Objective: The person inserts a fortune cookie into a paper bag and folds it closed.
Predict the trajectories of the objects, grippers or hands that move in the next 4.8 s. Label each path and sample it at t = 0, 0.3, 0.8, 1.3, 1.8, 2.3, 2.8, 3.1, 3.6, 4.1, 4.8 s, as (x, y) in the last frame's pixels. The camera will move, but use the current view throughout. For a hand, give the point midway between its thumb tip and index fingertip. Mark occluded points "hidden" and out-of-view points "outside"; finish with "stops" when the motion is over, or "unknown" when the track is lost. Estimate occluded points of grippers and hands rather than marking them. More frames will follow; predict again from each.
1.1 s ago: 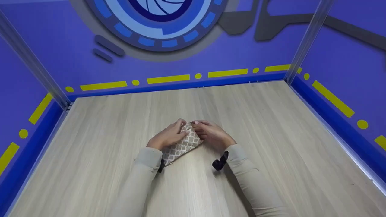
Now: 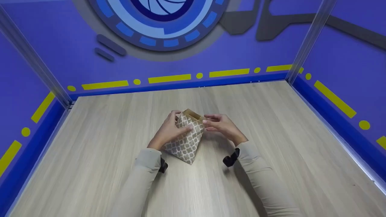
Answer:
patterned paper bag: (185, 138) (189, 136) (195, 134) (196, 131) (196, 134) (195, 138) (196, 142) stops
left hand: (189, 121) (190, 119) (188, 118) (190, 119) (188, 120) (186, 123) (187, 125) (187, 126) stops
right hand: (206, 121) (206, 118) (208, 114) (206, 115) (207, 118) (207, 122) (207, 123) (207, 124) (209, 128) stops

